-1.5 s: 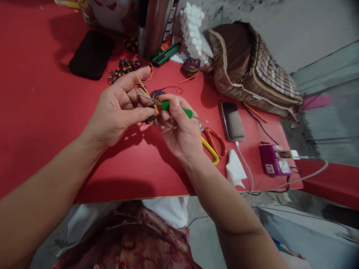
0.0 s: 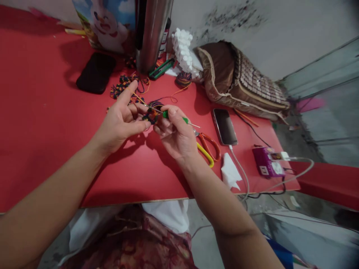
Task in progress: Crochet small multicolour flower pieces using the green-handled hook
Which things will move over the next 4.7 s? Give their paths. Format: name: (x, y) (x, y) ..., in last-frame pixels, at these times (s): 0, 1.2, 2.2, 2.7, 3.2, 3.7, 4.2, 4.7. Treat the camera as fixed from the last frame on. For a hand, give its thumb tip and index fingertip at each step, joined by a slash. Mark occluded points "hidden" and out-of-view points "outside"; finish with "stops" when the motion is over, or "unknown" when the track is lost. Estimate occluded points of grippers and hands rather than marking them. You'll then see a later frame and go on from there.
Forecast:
green-handled crochet hook: (175, 117) (177, 117) (177, 117) (175, 119) (176, 122) (172, 129) (164, 129) (173, 128)
small multicolour crochet flower piece: (151, 116) (146, 116) (148, 116) (144, 118) (145, 116) (146, 119) (146, 120) (138, 120)
left hand: (151, 123)/(143, 80) (147, 120)/(153, 94) (151, 117)/(151, 95) (152, 117)/(147, 92) (161, 121)/(147, 81) (156, 114)/(142, 77) (152, 114)/(141, 86) (148, 113)/(142, 86)
right hand: (165, 102)/(162, 111) (165, 102)/(163, 113) (164, 103)/(163, 112) (162, 105)/(160, 113) (162, 111)/(159, 110) (155, 119)/(152, 118) (150, 124)/(144, 113) (162, 120)/(151, 114)

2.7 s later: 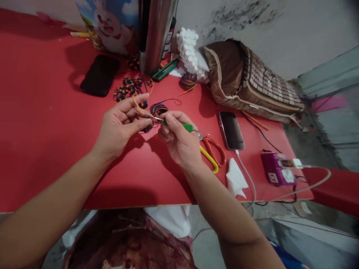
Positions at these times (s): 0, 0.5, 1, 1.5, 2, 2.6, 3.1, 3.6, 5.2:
green-handled crochet hook: (177, 125) (178, 129) (175, 136) (166, 136) (175, 135) (182, 133) (177, 133) (178, 137) hidden
small multicolour crochet flower piece: (146, 123) (147, 121) (148, 124) (149, 124) (140, 125) (130, 129) (148, 127) (135, 127) (146, 129)
left hand: (154, 121)/(150, 97) (163, 127)/(149, 86) (158, 119)/(145, 82) (154, 119)/(143, 91) (150, 119)/(144, 91) (140, 126)/(155, 106) (161, 122)/(151, 90) (146, 123)/(151, 99) (155, 123)/(154, 99)
right hand: (164, 112)/(163, 119) (164, 117)/(161, 116) (157, 126)/(154, 124) (152, 130)/(146, 119) (164, 127)/(153, 120) (173, 123)/(162, 127) (166, 120)/(157, 118) (166, 127)/(153, 123) unknown

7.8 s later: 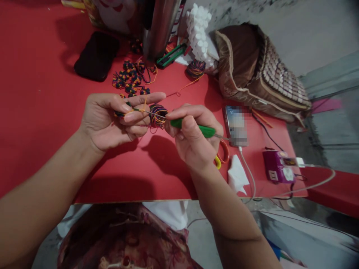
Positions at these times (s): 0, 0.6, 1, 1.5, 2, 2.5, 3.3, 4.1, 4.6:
green-handled crochet hook: (185, 124) (185, 123) (178, 125) (194, 121) (187, 123) (179, 131) (183, 127) (181, 125) (184, 124)
small multicolour crochet flower piece: (126, 112) (154, 118) (151, 117) (164, 115) (162, 118) (156, 124) (157, 118) stops
left hand: (134, 102)/(158, 87) (166, 123)/(168, 99) (165, 127)/(168, 97) (162, 109)/(169, 97) (170, 123)/(167, 103) (164, 126)/(165, 106) (164, 118)/(163, 98) (160, 116)/(156, 94) (160, 113)/(155, 94)

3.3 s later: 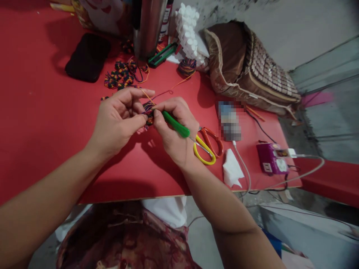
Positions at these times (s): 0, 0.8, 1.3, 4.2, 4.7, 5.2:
green-handled crochet hook: (175, 123) (173, 121) (176, 120) hidden (182, 117) (175, 124)
small multicolour crochet flower piece: (149, 116) (147, 115) (148, 114) (146, 105) (146, 106) (144, 110)
left hand: (156, 114)/(154, 95) (152, 113)/(147, 91) (152, 110)/(146, 92) (152, 99)/(146, 96) (147, 103)/(150, 98) (150, 104)/(155, 99)

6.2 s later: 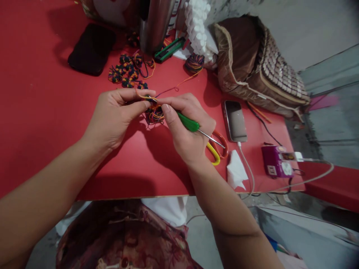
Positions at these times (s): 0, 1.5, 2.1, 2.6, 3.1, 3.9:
green-handled crochet hook: (185, 120) (185, 117) (181, 117) (186, 120) (192, 115) (175, 120)
small multicolour crochet flower piece: (150, 104) (154, 105) (153, 106) (151, 113) (159, 104) (153, 105)
left hand: (156, 101)/(155, 93) (159, 105)/(153, 88) (162, 106)/(150, 78) (133, 78)/(142, 77) (157, 91)/(156, 97) (154, 104)/(155, 87)
right hand: (164, 107)/(153, 104) (164, 105)/(155, 100) (159, 107)/(153, 99) (160, 111)/(152, 105) (169, 107)/(159, 96) (160, 115)/(153, 98)

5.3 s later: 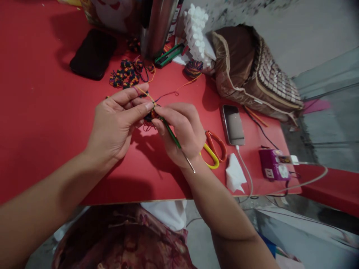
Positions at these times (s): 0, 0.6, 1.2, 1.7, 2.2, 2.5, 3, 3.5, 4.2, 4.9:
green-handled crochet hook: (170, 132) (180, 130) (176, 132) (173, 136) (187, 133) (185, 132) (198, 125) (200, 125) (202, 124) (203, 123)
left hand: (156, 103)/(149, 87) (158, 105)/(153, 90) (156, 106)/(152, 88) (165, 102)/(150, 69) (156, 104)/(154, 65) (159, 108)/(158, 60) (153, 112)/(169, 76) (156, 114)/(167, 85) (155, 118)/(172, 96) (153, 120)/(174, 89)
right hand: (153, 125)/(148, 109) (156, 124)/(148, 113) (150, 122)/(148, 111) (156, 122)/(150, 114) (164, 122)/(155, 117) (163, 120)/(152, 117) (167, 117)/(165, 119) (165, 115)/(164, 120) (165, 114)/(166, 121) (169, 113)/(168, 119)

